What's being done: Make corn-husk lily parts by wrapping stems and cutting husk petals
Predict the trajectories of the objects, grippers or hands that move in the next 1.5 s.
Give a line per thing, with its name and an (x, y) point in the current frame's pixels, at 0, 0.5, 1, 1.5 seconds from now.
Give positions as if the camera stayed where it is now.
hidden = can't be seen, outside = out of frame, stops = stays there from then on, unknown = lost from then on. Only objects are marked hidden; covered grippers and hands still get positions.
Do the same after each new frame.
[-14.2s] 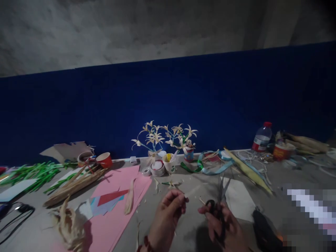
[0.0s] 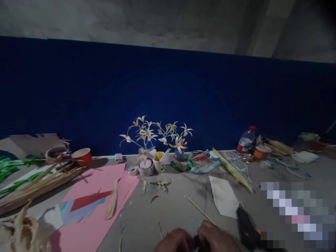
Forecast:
thin wooden skewer: (212, 222) (212, 217) (212, 214) (204, 213)

